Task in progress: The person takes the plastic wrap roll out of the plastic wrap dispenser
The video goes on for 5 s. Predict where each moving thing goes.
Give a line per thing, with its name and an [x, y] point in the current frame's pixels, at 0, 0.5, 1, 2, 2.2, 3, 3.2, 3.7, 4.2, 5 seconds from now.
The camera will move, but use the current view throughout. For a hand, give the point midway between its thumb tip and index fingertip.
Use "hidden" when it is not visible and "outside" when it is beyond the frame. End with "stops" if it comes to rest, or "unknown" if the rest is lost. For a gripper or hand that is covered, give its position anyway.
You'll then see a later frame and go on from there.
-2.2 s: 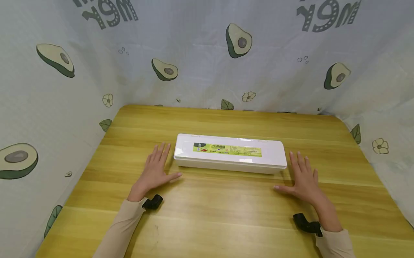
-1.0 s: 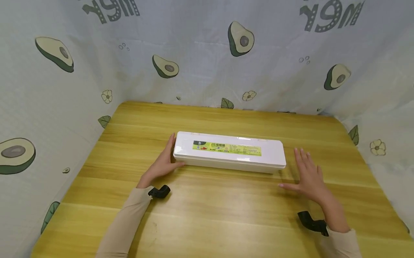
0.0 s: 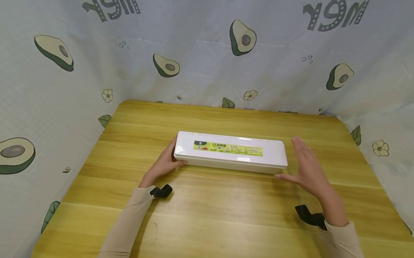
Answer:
right hand: [293, 158] [282, 154] [273, 152] [258, 151] [255, 151] [239, 151] [236, 152] [232, 152] stops

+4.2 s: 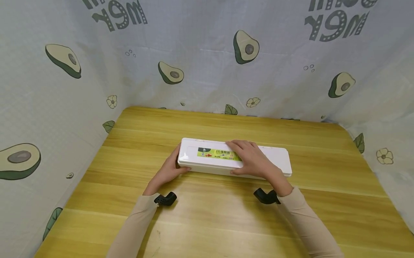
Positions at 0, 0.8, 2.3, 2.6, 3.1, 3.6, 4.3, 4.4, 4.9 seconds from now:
white dispenser lid with green label: [235, 155] [235, 153] [253, 150] [262, 151] [272, 152] [286, 155] [309, 161] [313, 162] [328, 168]
right hand: [235, 158] [236, 157] [255, 153] [262, 152] [272, 152] [286, 153] [307, 156] [311, 156] [326, 160]

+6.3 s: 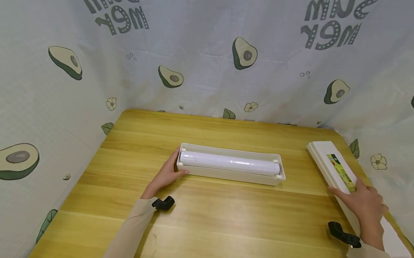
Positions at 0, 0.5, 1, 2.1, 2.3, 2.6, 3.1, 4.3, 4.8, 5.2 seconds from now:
white dispenser lid with green label: [354, 191] [359, 194] [363, 196] stops
right hand: [357, 183] [363, 187] [368, 191] [369, 194] [369, 194] [370, 191] [367, 183] [347, 172] [340, 171] [338, 170]

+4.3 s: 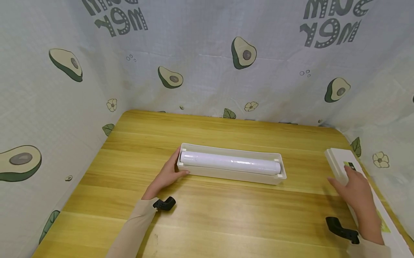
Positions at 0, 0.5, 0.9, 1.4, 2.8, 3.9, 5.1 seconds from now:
right hand: [348, 171] [342, 170] [339, 169] [335, 167] [320, 164] [306, 161] [289, 162]

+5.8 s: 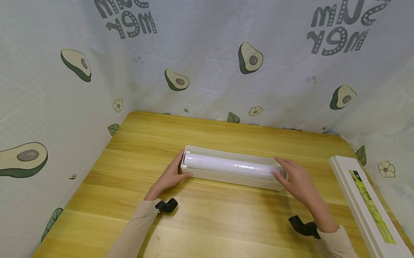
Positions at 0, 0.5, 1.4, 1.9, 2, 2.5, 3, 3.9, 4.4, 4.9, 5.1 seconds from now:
plastic wrap roll: [234, 166] [234, 166] [234, 166] [233, 167] [233, 167] [233, 166] [233, 163] [245, 157] [251, 156] [255, 155] [257, 154]
right hand: [282, 167] [275, 167] [263, 169] [262, 171] [261, 171] [261, 171] [262, 169] [276, 166] [283, 166] [287, 167] [289, 167]

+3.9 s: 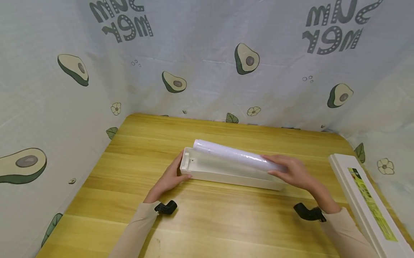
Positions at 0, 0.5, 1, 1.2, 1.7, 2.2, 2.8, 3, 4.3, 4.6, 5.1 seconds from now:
plastic wrap roll: [243, 157] [249, 156] [254, 155] [255, 154] [262, 152] [270, 151] [281, 152] [284, 152] [297, 158] [301, 159] [303, 161]
right hand: [274, 166] [281, 165] [285, 166] [287, 166] [294, 166] [302, 166] [314, 169] [316, 170] [328, 177] [331, 178] [333, 181]

